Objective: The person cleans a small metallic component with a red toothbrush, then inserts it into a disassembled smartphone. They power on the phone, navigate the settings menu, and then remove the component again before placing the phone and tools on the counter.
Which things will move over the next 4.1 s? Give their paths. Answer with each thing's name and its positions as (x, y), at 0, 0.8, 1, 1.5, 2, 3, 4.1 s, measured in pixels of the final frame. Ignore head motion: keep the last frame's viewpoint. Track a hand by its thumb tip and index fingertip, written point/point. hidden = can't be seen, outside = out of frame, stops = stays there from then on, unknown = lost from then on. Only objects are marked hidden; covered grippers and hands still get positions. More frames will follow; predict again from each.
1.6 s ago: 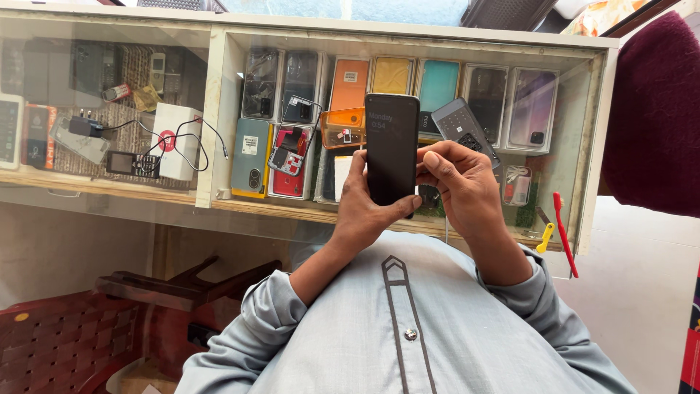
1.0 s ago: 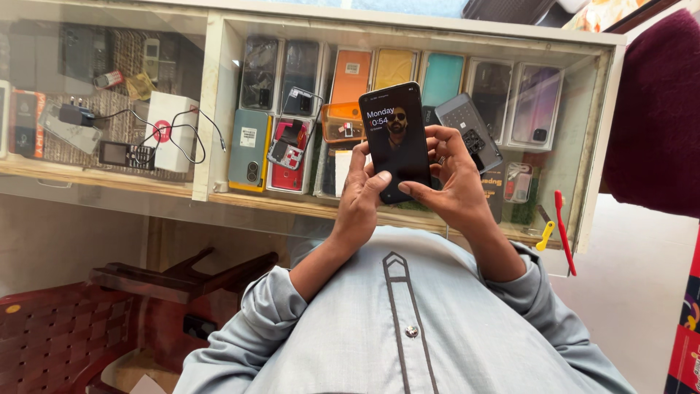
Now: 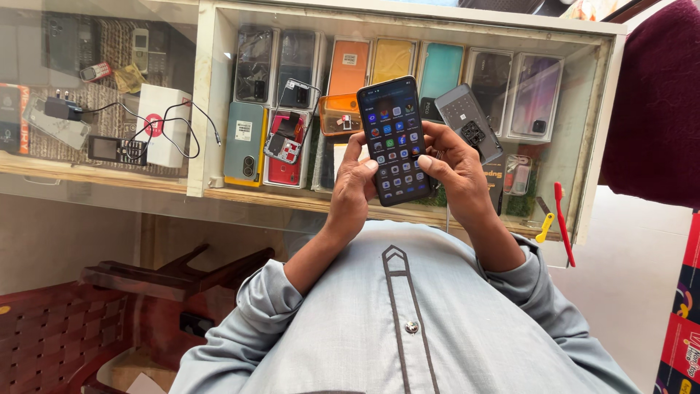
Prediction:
black smartphone with no back cover: (395, 141) (392, 144) (389, 148) (394, 148) (391, 149) (397, 151) (403, 156)
right hand: (422, 159)/(414, 127) (409, 161)/(408, 110) (401, 182)/(400, 129) (396, 163)/(399, 127) (414, 165)/(401, 138) (399, 177)/(408, 122) (418, 155)/(406, 124)

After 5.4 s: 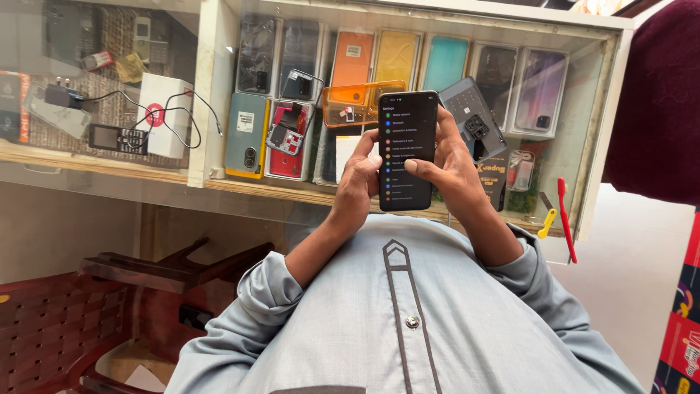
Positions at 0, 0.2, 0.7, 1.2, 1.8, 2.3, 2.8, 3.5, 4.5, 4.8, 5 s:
left hand: (376, 156)/(391, 131) (376, 158)/(392, 134) (375, 158)/(392, 135) (370, 152)/(387, 129) (375, 154)/(395, 134) (367, 148)/(386, 129) stops
right hand: (402, 161)/(418, 97) (404, 160)/(421, 98) (442, 141)/(424, 110) (415, 162)/(405, 124) (421, 133)/(406, 124) (408, 172)/(407, 125) (398, 184)/(403, 123) (423, 138)/(420, 87) (446, 121)/(426, 96) (428, 149)/(420, 107) (414, 177)/(416, 120)

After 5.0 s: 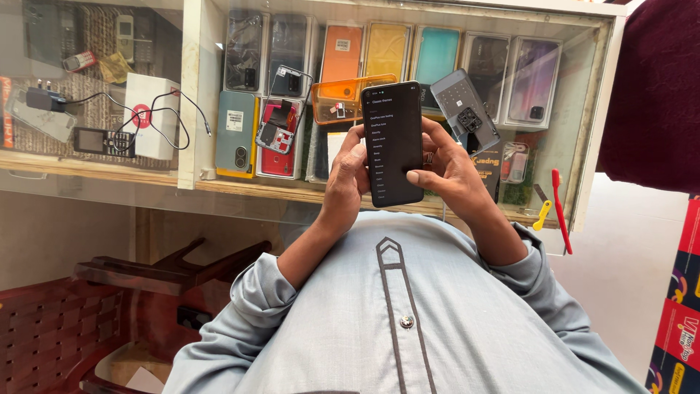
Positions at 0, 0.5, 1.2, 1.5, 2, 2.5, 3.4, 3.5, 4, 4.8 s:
black smartphone with no back cover: (393, 143) (389, 142) (396, 148) (395, 146) (393, 145) (382, 135) (385, 121) (386, 120) (383, 121) (389, 117)
left hand: (359, 146)/(378, 127) (354, 143)/(375, 128) (362, 147)/(382, 132) (361, 146)/(381, 129) (359, 144)/(379, 128) (348, 143)/(367, 121) (368, 170)/(364, 104) (370, 177)/(363, 107) (384, 175)/(365, 108) (368, 182)/(360, 103)
right hand: (406, 174)/(406, 115) (403, 181)/(406, 121) (412, 163)/(406, 131) (413, 168)/(409, 125) (407, 176)/(406, 120) (426, 154)/(408, 127) (418, 182)/(415, 144) (421, 183)/(417, 143) (416, 185)/(414, 146) (425, 187)/(421, 145)

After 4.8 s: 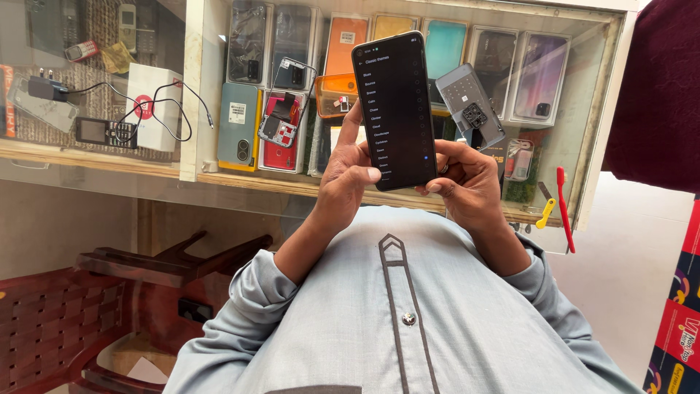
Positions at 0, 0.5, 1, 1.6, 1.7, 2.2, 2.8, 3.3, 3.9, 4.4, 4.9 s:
black smartphone with no back cover: (395, 111) (394, 111) (393, 104) (371, 111) (368, 114) (368, 123) (362, 129) (358, 133) (357, 130) (363, 121) (364, 104)
left hand: (372, 177)/(365, 96) (376, 182)/(378, 107) (408, 178)/(383, 101) (406, 174)/(397, 103) (393, 172)/(403, 104) (373, 185)/(409, 115) (381, 196)/(405, 107) (394, 210)/(397, 107) (384, 196)/(395, 106) (366, 177)/(402, 107) (404, 151)/(379, 96)
right hand: (430, 183)/(427, 139) (430, 185)/(426, 142) (423, 181)/(427, 133) (402, 202)/(435, 163) (394, 208)/(419, 183) (378, 213)/(404, 193) (383, 221)/(403, 203) (393, 229)/(409, 213) (383, 229)/(407, 198) (373, 228)/(398, 192) (410, 183)/(418, 163)

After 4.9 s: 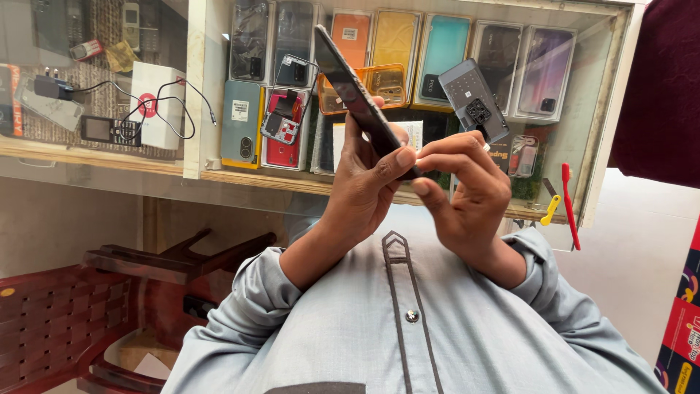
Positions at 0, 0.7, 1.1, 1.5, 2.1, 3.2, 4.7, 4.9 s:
black smartphone with no back cover: (365, 103) (380, 86) (381, 88) (381, 89) (379, 92) (364, 153) (346, 157) (346, 164)
left hand: (406, 150)/(381, 95) (401, 166)/(373, 89) (389, 157)/(373, 91) (383, 159)/(379, 96) (375, 148)/(377, 104) (366, 170)/(396, 112) (355, 182)/(368, 123) (361, 202)/(364, 123)
right hand: (411, 181)/(420, 162) (450, 164)/(439, 151) (454, 169)/(444, 154) (457, 166)/(445, 153) (453, 168)/(443, 155) (403, 230)/(418, 206) (396, 235)/(414, 209) (403, 249)/(416, 222)

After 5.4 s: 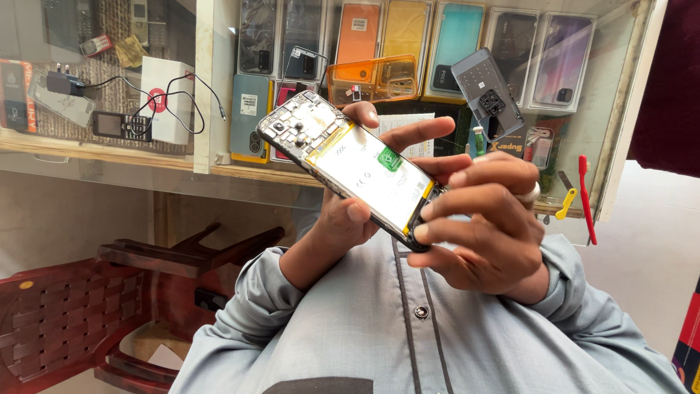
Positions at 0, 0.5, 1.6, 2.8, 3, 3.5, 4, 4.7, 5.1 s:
black smartphone with no back cover: (353, 166) (360, 160) (369, 155) (368, 158) (372, 160) (380, 157) (383, 154) (386, 152) (380, 146)
small metallic phone component: (428, 216) (407, 208) (380, 201) (395, 211) (401, 214) (408, 212) (406, 205) (477, 178) (515, 146)
left hand: (359, 205)/(378, 123) (339, 171)/(384, 124) (326, 152)/(394, 129) (337, 170)/(390, 125) (345, 170)/(397, 130) (359, 164)/(406, 132) (359, 157)/(406, 134) (362, 150)/(411, 133) (362, 148)/(404, 122)
right hand: (404, 267)/(423, 226) (406, 267)/(427, 193) (400, 249)/(417, 193) (431, 202)/(442, 189) (422, 207)/(431, 193) (428, 209)/(432, 200) (437, 194)/(428, 186) (519, 182)/(520, 169) (565, 139)/(543, 143)

